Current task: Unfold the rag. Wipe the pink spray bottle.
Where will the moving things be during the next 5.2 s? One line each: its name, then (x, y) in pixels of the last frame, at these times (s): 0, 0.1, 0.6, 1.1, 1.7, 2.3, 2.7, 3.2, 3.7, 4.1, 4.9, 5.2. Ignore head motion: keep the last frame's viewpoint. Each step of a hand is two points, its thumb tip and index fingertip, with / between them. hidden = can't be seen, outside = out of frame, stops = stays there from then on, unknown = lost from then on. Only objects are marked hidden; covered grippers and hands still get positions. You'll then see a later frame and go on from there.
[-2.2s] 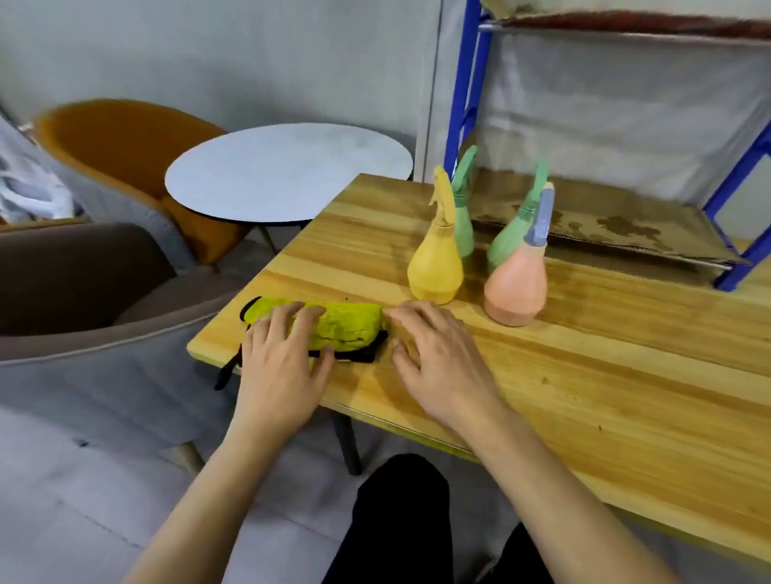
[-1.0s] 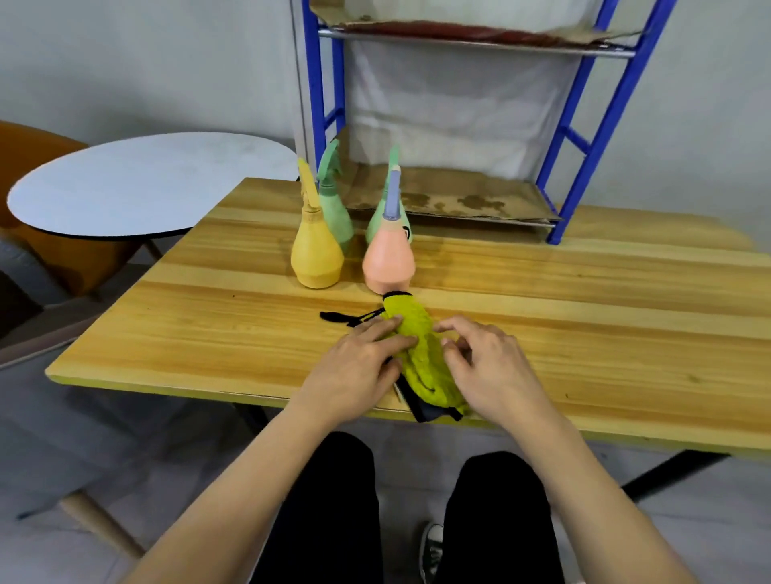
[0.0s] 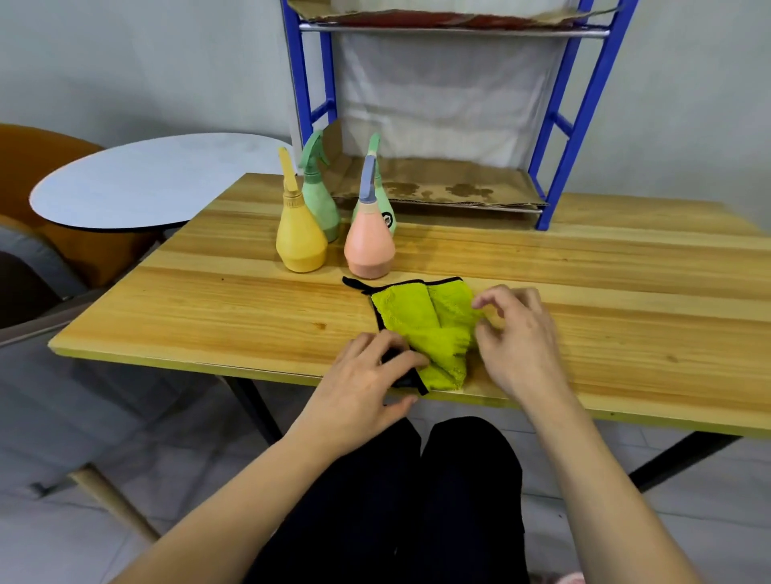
yellow-green rag with black trim: (426, 330) (422, 328) (431, 330) (433, 318) (425, 306) (447, 309) (464, 308) (382, 157) (365, 207) (344, 207) (383, 172) (376, 197)
pink spray bottle: (369, 235) (369, 235) (369, 235) (369, 235) (369, 235) (375, 236) (375, 280) (377, 289) (379, 287) (381, 290) (383, 279) (382, 281)
left hand: (412, 396)/(420, 363) (411, 394)/(421, 366) (413, 387)/(422, 368) (390, 295)/(395, 289) (359, 265)/(346, 237) (383, 226)/(362, 213) (372, 270)/(371, 247) (384, 295)/(368, 264) (384, 292)/(369, 259) (385, 295)/(370, 264) (395, 313)/(361, 265) (395, 313)/(362, 266)
right hand: (476, 321)/(475, 306) (438, 329)/(448, 318) (484, 351)/(472, 321) (462, 300)/(471, 282) (439, 321)/(443, 296) (448, 314)/(433, 284) (460, 316)/(465, 292) (381, 167)/(384, 129) (359, 165)/(388, 198) (323, 200)/(354, 195) (374, 145)/(396, 176) (384, 155)/(393, 195)

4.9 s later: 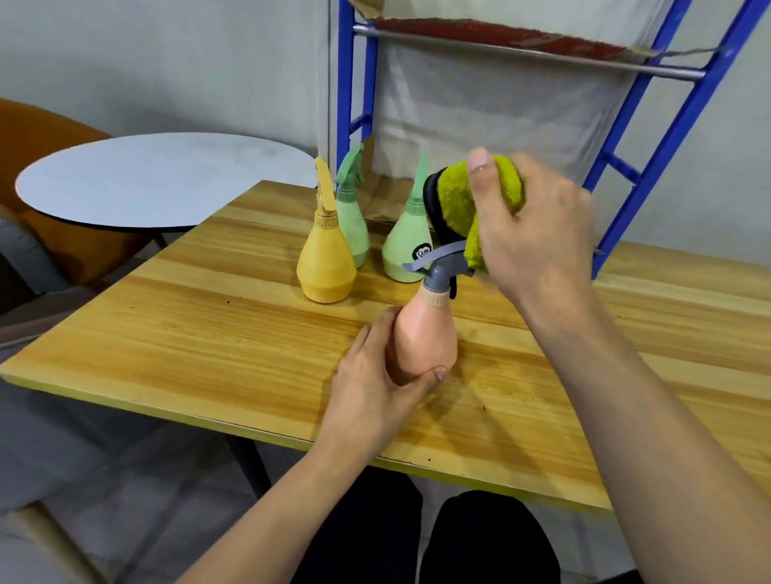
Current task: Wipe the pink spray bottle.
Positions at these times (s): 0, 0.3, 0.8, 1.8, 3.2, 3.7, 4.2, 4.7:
yellow-green rag with black trim: (464, 202) (444, 231) (461, 290) (425, 239) (538, 360) (476, 337) (470, 371) (468, 334)
left hand: (445, 373)/(405, 306) (445, 373)/(405, 307) (445, 374)/(402, 303) (452, 376)/(408, 302) (452, 373)/(408, 300) (444, 300)/(449, 289) (439, 302)/(432, 281) (441, 304)/(430, 279)
right hand: (462, 169)/(476, 209) (466, 181)/(463, 230) (516, 235)/(477, 252) (475, 156)/(459, 216) (585, 316)/(547, 324) (469, 331)/(492, 298) (478, 347)/(473, 309) (479, 324)/(471, 286)

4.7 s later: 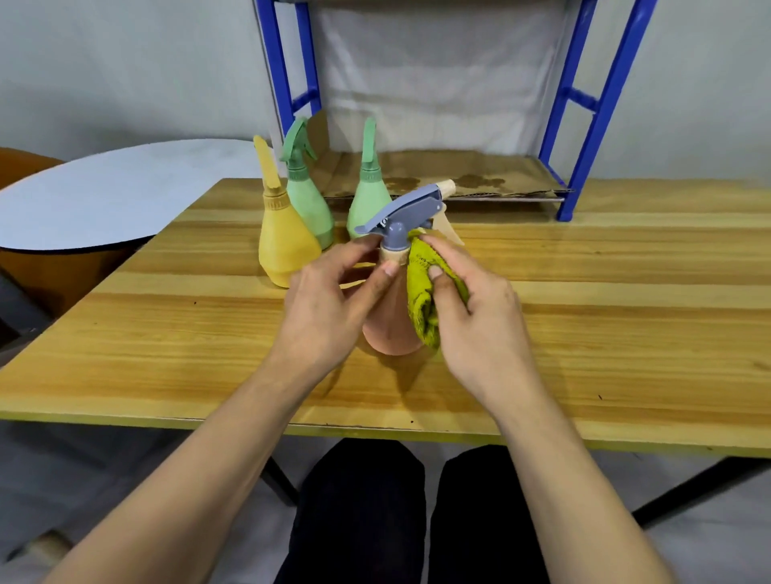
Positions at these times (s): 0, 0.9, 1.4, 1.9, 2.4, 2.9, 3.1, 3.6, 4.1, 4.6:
yellow-green rag with black trim: (429, 289) (438, 325) (438, 342) (430, 309) (441, 338) (444, 329) (416, 287) (427, 305) (438, 332) (419, 297)
left hand: (394, 262)/(384, 240) (385, 271)/(389, 242) (389, 277)/(386, 244) (393, 275)/(389, 242) (398, 277)/(375, 250) (389, 283)/(393, 259) (387, 286)/(389, 257) (395, 286)/(386, 252) (400, 281)/(385, 259) (386, 285)/(392, 248)
right hand: (438, 277)/(425, 240) (446, 306)/(447, 269) (444, 311)/(440, 278) (437, 285)/(432, 249) (444, 323)/(446, 288) (450, 305)/(452, 269) (430, 275)/(427, 239) (434, 296)/(436, 260) (446, 312)/(444, 280) (427, 290)/(430, 249)

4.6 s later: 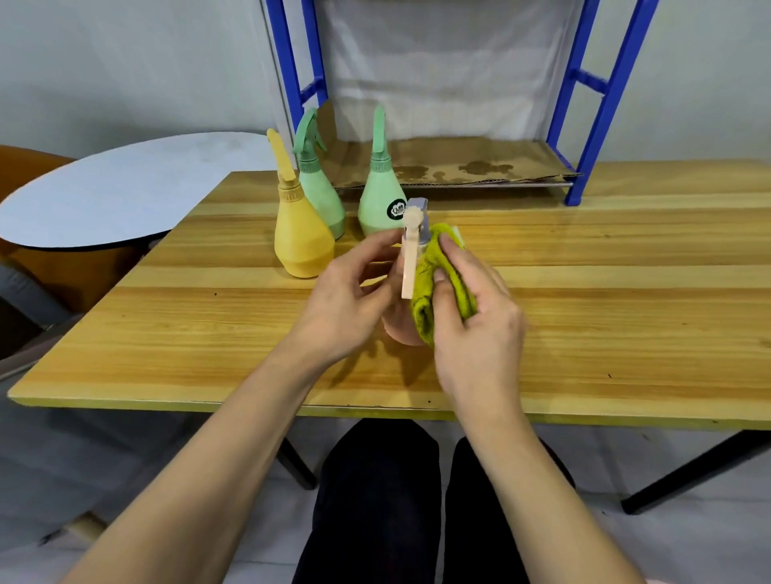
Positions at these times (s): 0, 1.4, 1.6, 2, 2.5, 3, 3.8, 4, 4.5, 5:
yellow-green rag with black trim: (436, 283) (441, 325) (439, 340) (442, 339) (440, 343) (426, 319) (424, 301) (416, 293) (461, 314) (485, 288)
pink spray bottle: (406, 291) (449, 247) (501, 257) (494, 264) (464, 286) (374, 283) (364, 289) (369, 289) (411, 280) (467, 261)
left hand: (403, 273)/(408, 237) (392, 223)/(367, 211) (441, 239)/(415, 216) (464, 254)/(435, 231) (446, 256)/(416, 233) (382, 258)/(356, 240) (394, 271)/(372, 235) (398, 273)/(374, 234) (401, 284)/(352, 241) (409, 292)/(368, 240)
right hand: (444, 276)/(447, 236) (443, 359)/(455, 317) (443, 356)/(458, 332) (444, 357)/(459, 335) (444, 354)/(459, 332) (410, 336)/(420, 289) (424, 277)/(414, 254) (425, 278)/(412, 247) (471, 312)/(483, 291) (501, 333)/(493, 257)

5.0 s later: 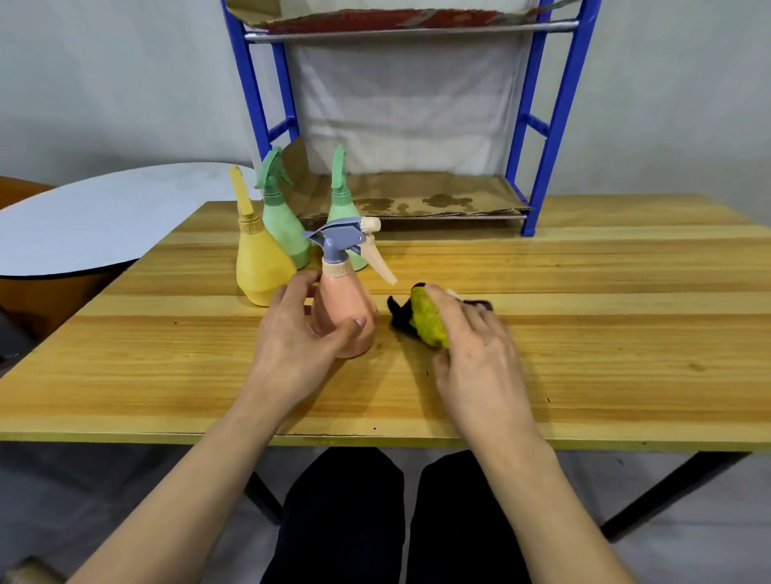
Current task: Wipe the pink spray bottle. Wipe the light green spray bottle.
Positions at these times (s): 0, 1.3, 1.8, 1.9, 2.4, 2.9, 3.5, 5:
yellow-green rag with black trim: (430, 317) (486, 328) (473, 309) (474, 317) (473, 312) (469, 317) (455, 234) (418, 169)
pink spray bottle: (343, 302) (510, 206) (466, 177) stops
light green spray bottle with black sticker: (342, 211) (342, 211) (342, 211) (342, 211) (354, 229) (368, 282) (376, 307) (372, 309)
left hand: (360, 321)/(321, 271) (499, 233)/(471, 203) (356, 224)/(336, 207) (353, 223)/(325, 205) (364, 223)/(337, 207) (368, 278)/(358, 243) (374, 305)/(368, 268) (371, 311)/(363, 264)
right hand: (446, 360)/(436, 288) (477, 338)/(464, 309) (457, 317)/(460, 288) (457, 320)/(460, 286) (440, 321)/(462, 290) (458, 320)/(467, 300) (449, 226)/(463, 202) (406, 146)/(434, 147)

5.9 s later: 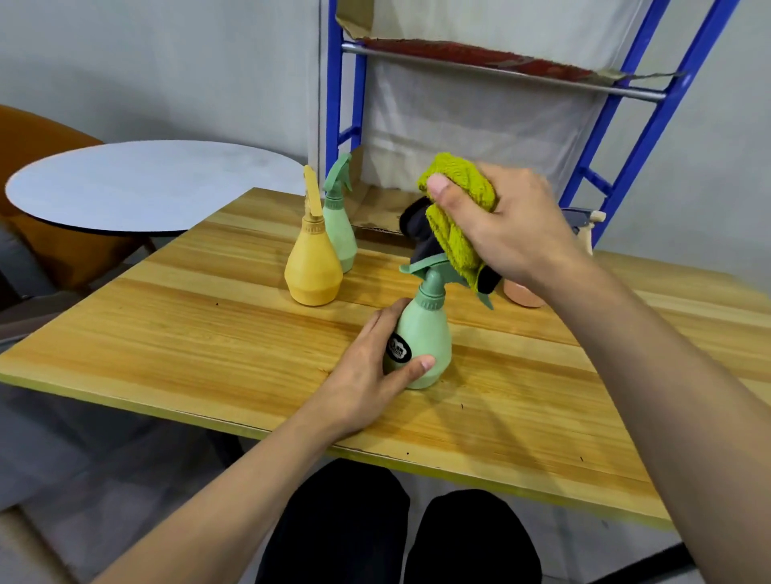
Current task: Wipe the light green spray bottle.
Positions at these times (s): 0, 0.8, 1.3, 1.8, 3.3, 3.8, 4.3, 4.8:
yellow-green rag with black trim: (453, 220) (466, 214) (489, 249) (474, 301) (453, 336) (460, 353) (466, 346) (464, 334)
left hand: (431, 358)/(410, 296) (427, 355)/(409, 298) (433, 358)/(412, 299) (430, 355)/(410, 296) (426, 304)/(433, 284) (426, 303)/(426, 279) (426, 303)/(423, 280) (442, 306)/(433, 286)
right hand: (427, 182)/(449, 216) (441, 198)/(462, 219) (541, 201)/(496, 231) (504, 244)/(473, 284) (455, 352)/(457, 306) (467, 357)/(459, 320) (464, 368)/(462, 327) (462, 353)/(469, 310)

